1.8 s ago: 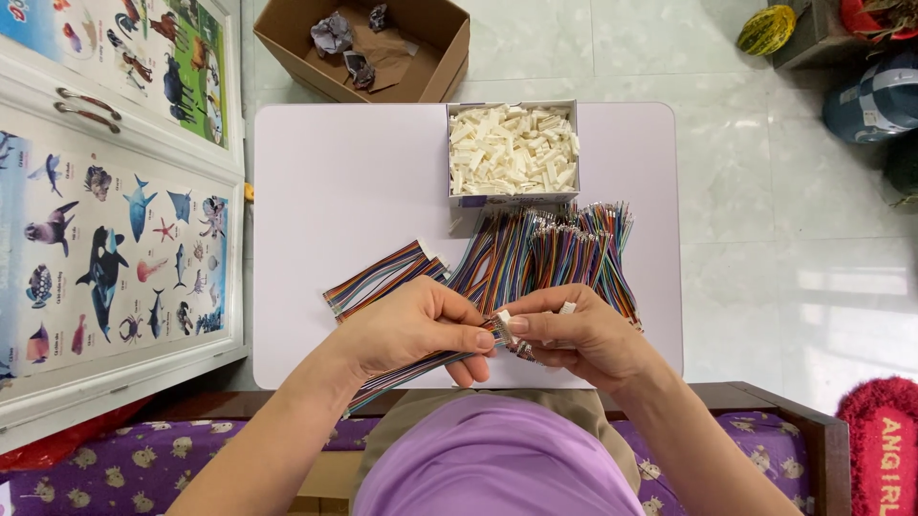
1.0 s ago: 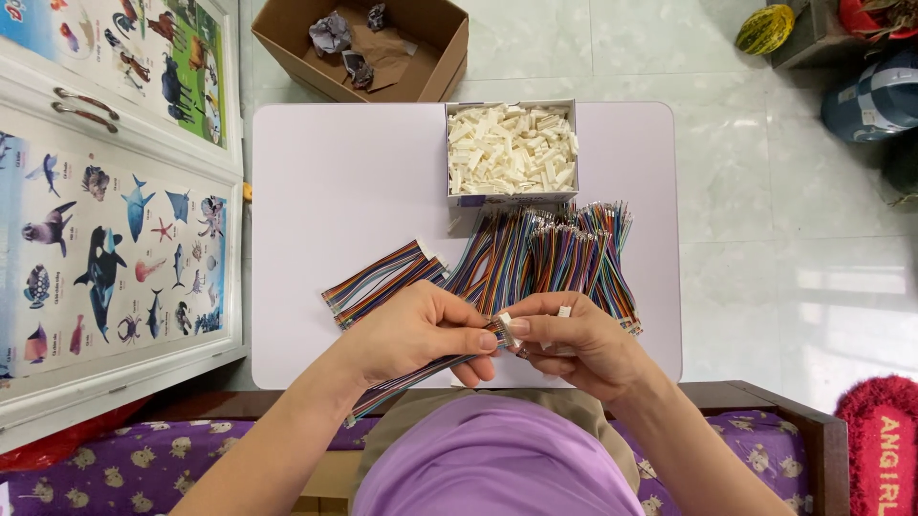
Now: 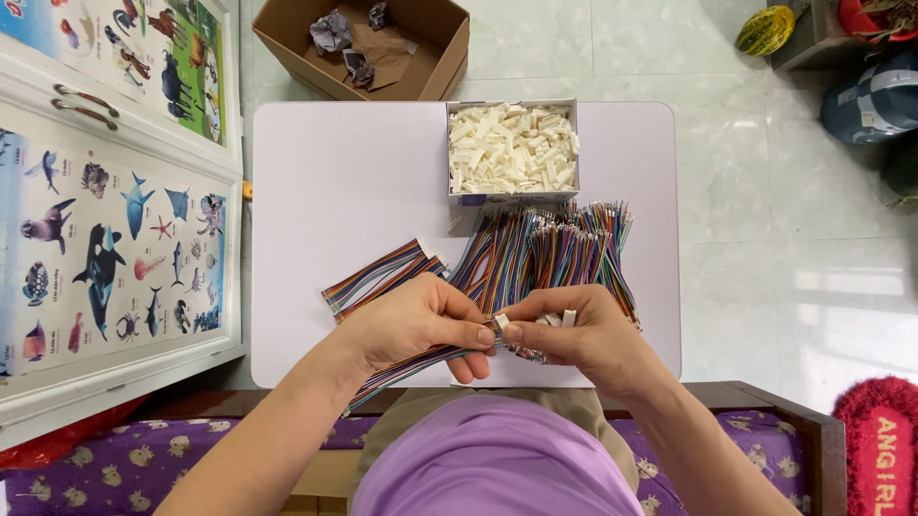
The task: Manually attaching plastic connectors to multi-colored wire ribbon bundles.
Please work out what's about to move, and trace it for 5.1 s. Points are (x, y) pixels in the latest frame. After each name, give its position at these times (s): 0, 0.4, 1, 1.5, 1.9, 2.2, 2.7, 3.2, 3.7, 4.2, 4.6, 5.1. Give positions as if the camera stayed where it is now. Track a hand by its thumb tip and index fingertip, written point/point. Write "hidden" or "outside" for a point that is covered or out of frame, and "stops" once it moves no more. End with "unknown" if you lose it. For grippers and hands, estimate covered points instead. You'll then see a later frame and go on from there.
multicolored wire ribbon: (419, 363) (423, 359) (422, 358) (433, 334) (416, 325) (421, 329) (375, 293) stops
multicolored wire ribbon: hidden hidden hidden hidden hidden hidden hidden hidden hidden (586, 290) (593, 309) (545, 265)
handful of white connectors: (561, 318) (555, 315) (546, 325) (547, 305) (548, 302) (543, 305) (630, 286) (588, 291) (625, 307) (616, 319) (608, 330) (597, 344)
white plastic connector: (459, 381) (459, 381) (459, 381) (459, 381) (459, 381) (459, 381) (459, 381) (554, 332) (654, 149) stops
white plastic connector: (502, 322) (502, 315) (496, 324) (504, 300) (507, 297) (500, 300) (431, 286) stops
left hand: (490, 336)/(491, 350) (497, 337)/(496, 352) (488, 339)/(486, 356) (495, 319)/(492, 337) (492, 328)/(482, 318) (491, 326)/(480, 321) (454, 368)/(449, 340) (546, 348)/(541, 329) (585, 362)/(580, 340) (559, 356)/(552, 355) (583, 343)/(577, 339) (560, 321)/(574, 316)
right hand: (511, 330)/(504, 326) (504, 329)/(501, 329) (502, 334)/(498, 331) (514, 307)/(507, 308) (518, 297)/(512, 299) (512, 299)/(506, 301) (645, 232)/(624, 250) (596, 245)/(589, 258) (629, 262)/(618, 279) (624, 301)/(612, 324) (608, 351)/(606, 374) (559, 338)/(552, 347)

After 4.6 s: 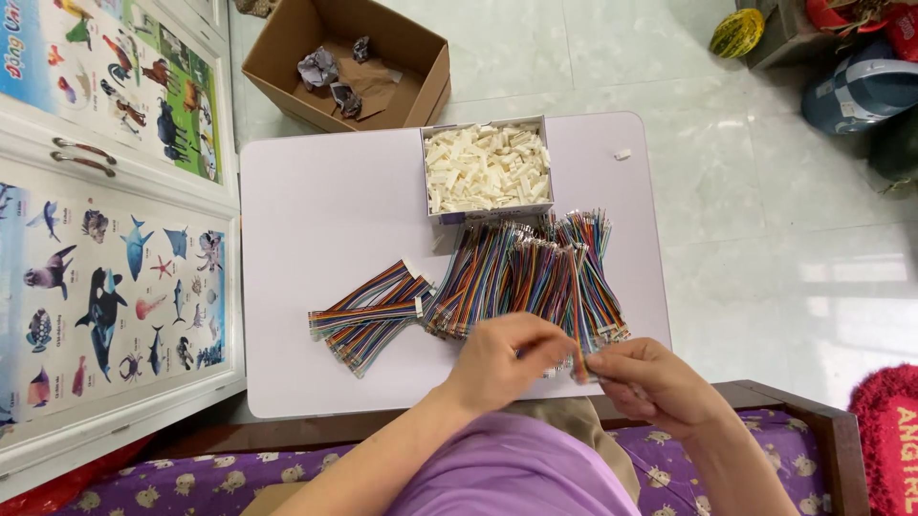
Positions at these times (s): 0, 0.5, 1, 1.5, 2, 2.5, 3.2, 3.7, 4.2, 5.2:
multicolored wire ribbon: (578, 312) (523, 275) (489, 295) (474, 373) (461, 389) (458, 383) (432, 356) (421, 385) (403, 389) (410, 381)
handful of white connectors: (594, 332) (583, 346) (569, 364) hidden hidden hidden (541, 317) (540, 326) stops
left hand: (566, 347)/(562, 344) (542, 327)/(556, 321) (497, 272)/(514, 274) (518, 329)/(529, 335) (508, 339)/(518, 346) (504, 334)/(513, 341) (471, 305)/(488, 307) (482, 345)/(495, 349) (477, 359)/(483, 373) (486, 351)/(487, 361)
right hand: (598, 353)/(598, 376) (544, 344)/(540, 353) (524, 365)/(519, 376) (533, 280)/(509, 302) (519, 296)/(502, 309) (506, 290)/(497, 319) (531, 266)/(495, 265) (501, 324)/(497, 332) (516, 339)/(496, 332) (497, 333)/(493, 330)

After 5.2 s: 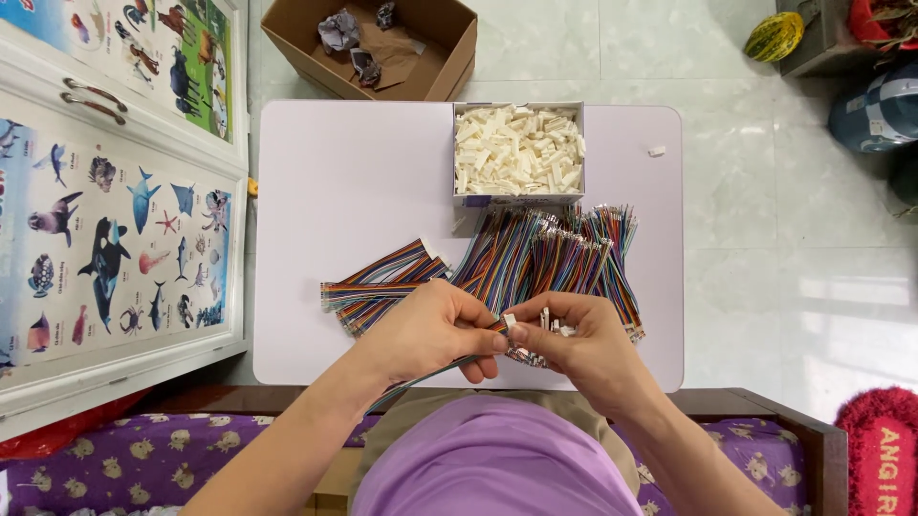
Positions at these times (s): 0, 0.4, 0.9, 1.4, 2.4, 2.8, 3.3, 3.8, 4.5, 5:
multicolored wire ribbon: (435, 367) (427, 363) (427, 343) (376, 299) stops
multicolored wire ribbon: hidden hidden hidden hidden (493, 287) (482, 350) (486, 361) (466, 356) (454, 379) (443, 383)
handful of white connectors: (555, 324) (547, 328) (548, 312) (549, 328) (551, 364) (554, 355) (558, 342) (563, 328) (560, 329) hidden
white plastic connector: (509, 322) (504, 334) (502, 314) (434, 301) stops
left hand: (503, 342)/(502, 352) (489, 349)/(489, 365) (492, 326)/(485, 343) (532, 368)/(519, 350) (510, 333)/(525, 330) (500, 292)/(516, 294) (521, 322)/(533, 329) (504, 310)/(518, 323) (513, 354)/(523, 361) (503, 353)/(507, 368)
right hand: (515, 325)/(510, 322) (504, 339)/(502, 335) (513, 319)/(509, 318) (607, 263)/(583, 269) (516, 367)/(508, 374) (530, 338)/(508, 349) (525, 299)/(508, 309) (555, 270)/(512, 283) (528, 335)/(514, 314) (539, 337)/(525, 330)

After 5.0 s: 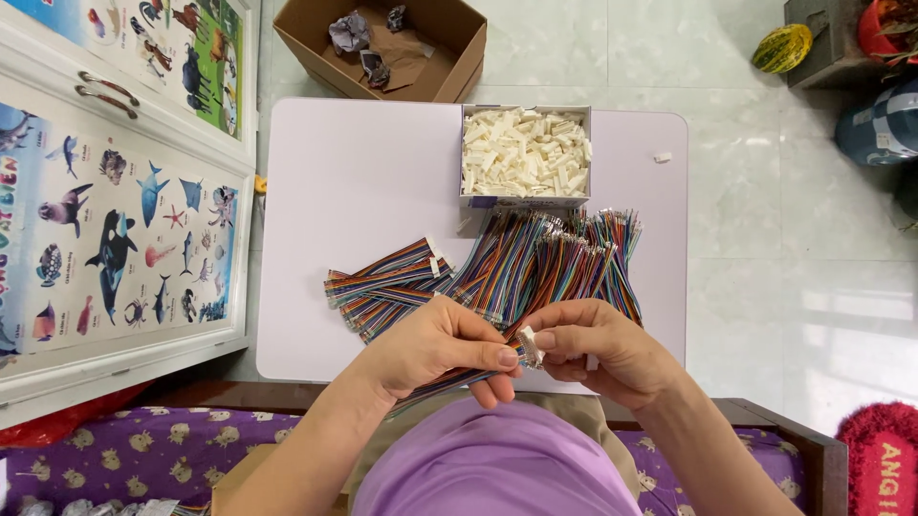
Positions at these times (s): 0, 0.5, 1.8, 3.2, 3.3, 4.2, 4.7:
multicolored wire ribbon: (448, 381) (443, 378) (442, 362) (404, 315) stops
multicolored wire ribbon: hidden hidden hidden hidden hidden (600, 344) (552, 280)
handful of white connectors: hidden hidden (569, 334) (652, 305) (644, 306) hidden hidden
white plastic connector: (528, 338) (520, 328) (517, 328) (457, 269) stops
left hand: (508, 353)/(512, 367) (508, 348)/(513, 358) (502, 338)/(503, 357) (544, 349)/(545, 306) (566, 370)/(569, 349) (553, 316)/(590, 330) (558, 341)/(576, 336)
right hand: (544, 338)/(530, 331) (536, 333)/(522, 328) (519, 339)/(518, 331) (645, 243)/(617, 254) (638, 251)/(614, 259) (631, 398)/(618, 421) (558, 356)/(552, 373)

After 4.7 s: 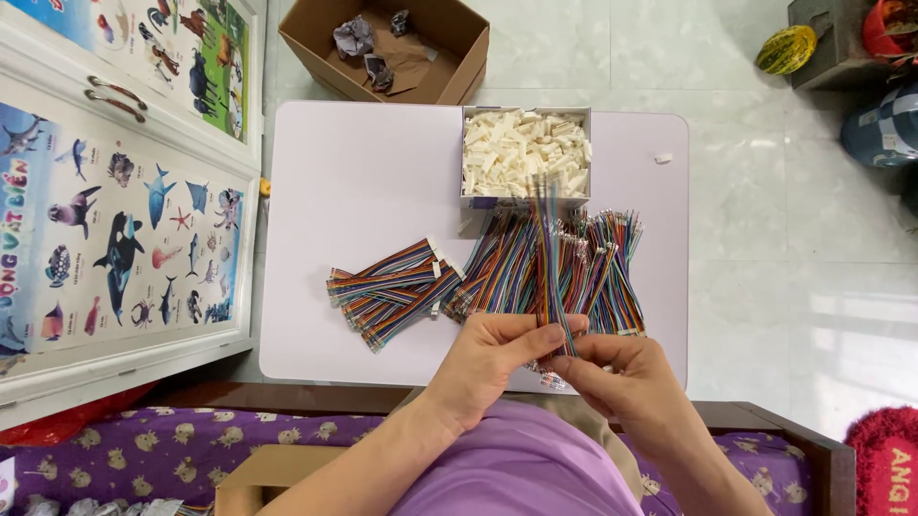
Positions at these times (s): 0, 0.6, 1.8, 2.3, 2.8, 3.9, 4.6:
multicolored wire ribbon: (551, 280) (498, 333) (496, 371) (486, 369) (463, 378) (440, 387) (433, 383)
handful of white connectors: hidden hidden hidden hidden (569, 347) (579, 363) (567, 337)
white plastic connector: hidden hidden hidden hidden (527, 320) (528, 343) (523, 345)
left hand: (556, 339)/(575, 335) (511, 272)/(531, 273) (531, 320)/(548, 328) (530, 314)/(545, 328) (510, 347)/(521, 354) (502, 361)/(503, 381) (505, 361)/(502, 374)
right hand: (557, 355)/(551, 372) (551, 355)/(543, 375) (565, 283)/(531, 304) (541, 287)/(526, 297) (544, 314)/(529, 299) (540, 346)/(521, 339) (535, 345)/(520, 336)

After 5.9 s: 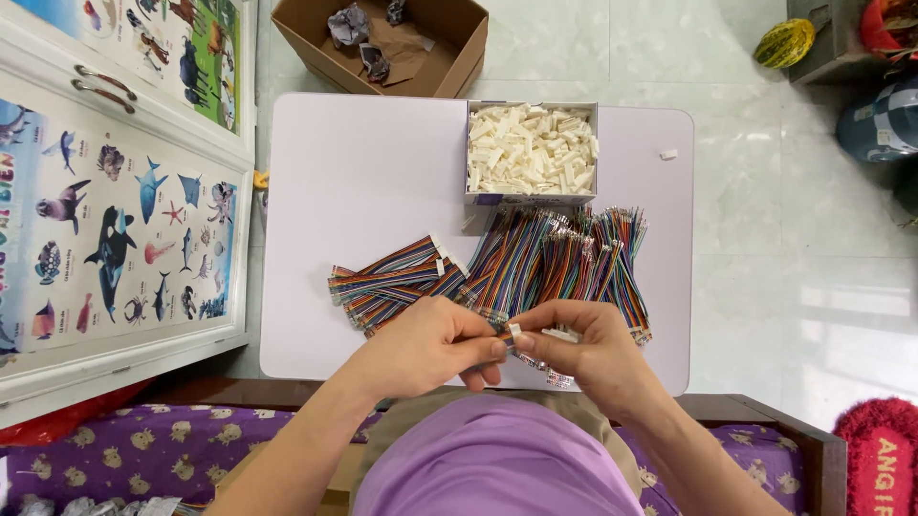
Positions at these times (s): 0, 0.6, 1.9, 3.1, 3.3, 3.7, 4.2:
multicolored wire ribbon: (439, 363) (446, 345) (394, 258) stops
multicolored wire ribbon: hidden hidden (583, 311) (545, 303) (599, 272) (529, 293) (513, 310)
white plastic connector: (515, 333) (515, 316) (450, 235) stops
left hand: (501, 351)/(504, 368) (504, 333)/(492, 353) (564, 366)/(562, 364) (542, 304)/(572, 318) (521, 281)/(571, 317) (559, 348)/(576, 333) (505, 268)/(528, 268)
right hand: (518, 341)/(513, 337) (522, 320)/(517, 318) (583, 366)/(589, 387) (574, 375)/(579, 404) (635, 333)/(624, 364) (566, 363)/(558, 389) (550, 386)/(550, 412)

